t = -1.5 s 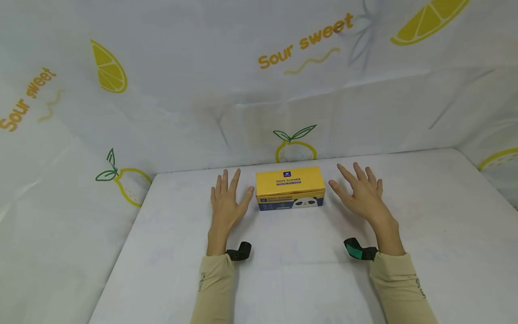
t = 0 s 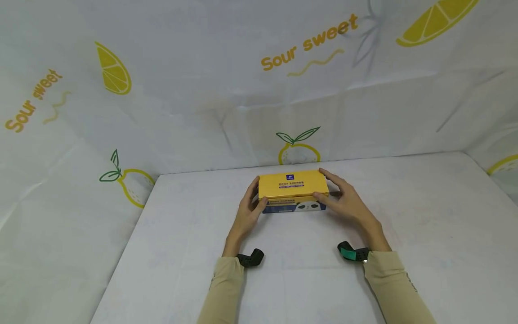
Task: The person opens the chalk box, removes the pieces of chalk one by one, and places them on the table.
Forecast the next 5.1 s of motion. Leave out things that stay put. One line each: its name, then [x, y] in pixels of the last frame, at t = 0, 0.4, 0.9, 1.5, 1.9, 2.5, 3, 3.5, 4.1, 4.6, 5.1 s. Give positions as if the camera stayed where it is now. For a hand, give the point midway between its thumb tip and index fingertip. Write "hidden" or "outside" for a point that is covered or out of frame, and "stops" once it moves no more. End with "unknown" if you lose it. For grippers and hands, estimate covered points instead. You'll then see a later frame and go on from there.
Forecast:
left hand: [269, 187] [270, 187] [270, 189] [271, 188] [271, 188] [270, 186] [273, 185] [272, 186] [289, 180] [264, 174] [257, 191]
right hand: [324, 183] [325, 184] [325, 178] [329, 179] [335, 176] [325, 178] stops

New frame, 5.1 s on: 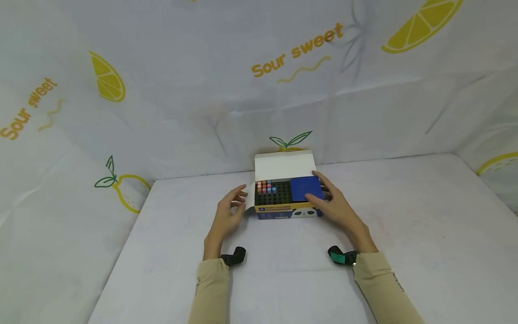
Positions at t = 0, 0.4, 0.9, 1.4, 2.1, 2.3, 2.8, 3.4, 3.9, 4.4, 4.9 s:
left hand: [251, 194] [266, 190] stops
right hand: [316, 184] [317, 184] [317, 183] [305, 181] [332, 169] [345, 171] [339, 187] [330, 183] [329, 176] [302, 173] [277, 186]

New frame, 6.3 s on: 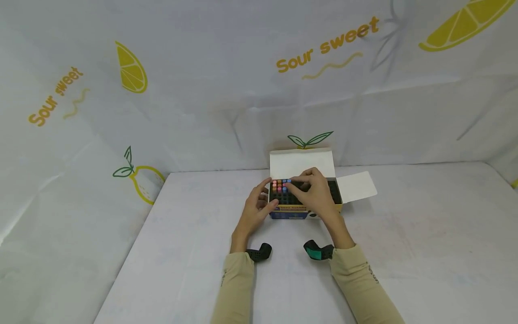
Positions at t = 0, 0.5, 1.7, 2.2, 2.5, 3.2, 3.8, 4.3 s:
blue chalk stick: [290, 184] [292, 181] [350, 236] stops
right hand: [295, 184] [300, 175] [357, 226] [358, 224] [357, 227] [356, 228] [367, 217] [359, 196]

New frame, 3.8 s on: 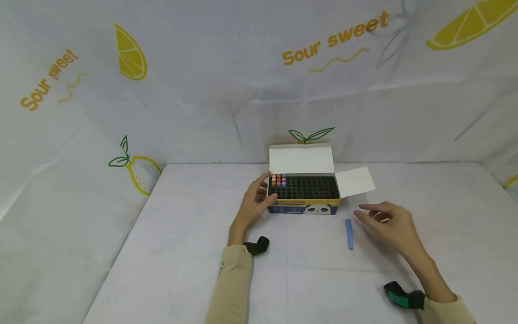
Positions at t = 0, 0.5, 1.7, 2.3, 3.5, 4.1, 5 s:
blue chalk stick: [283, 184] [283, 184] [283, 185] [283, 184] [287, 178] [292, 182] [330, 203]
right hand: [366, 213] [359, 193] [291, 184] [290, 186] [295, 173] [299, 174] [338, 196]

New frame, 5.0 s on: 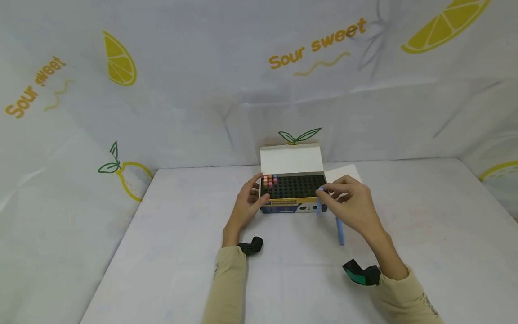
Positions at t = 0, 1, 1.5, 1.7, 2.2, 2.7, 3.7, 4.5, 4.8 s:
blue chalk stick: [320, 201] [348, 228] [349, 230] [349, 230] [349, 230] stops
right hand: [327, 193] [353, 217] [351, 220] [352, 220] [352, 219] [351, 220] [371, 199] [344, 175] [312, 169]

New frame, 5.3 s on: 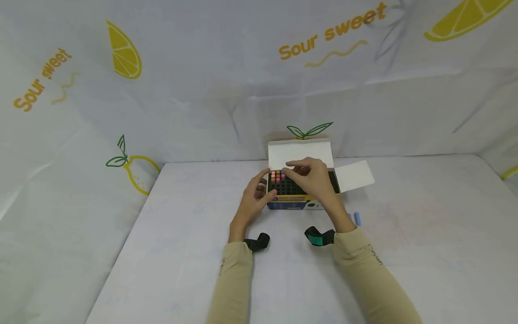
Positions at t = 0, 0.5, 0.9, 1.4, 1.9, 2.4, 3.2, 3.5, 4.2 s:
pink chalk stick: [283, 176] [283, 176] [283, 177] [282, 172] [282, 171] [284, 169] [303, 180] [319, 188] [366, 209]
right hand: [291, 169] [289, 176] [290, 178] [287, 170] [285, 169] [289, 161] [309, 173] [324, 181] [365, 202]

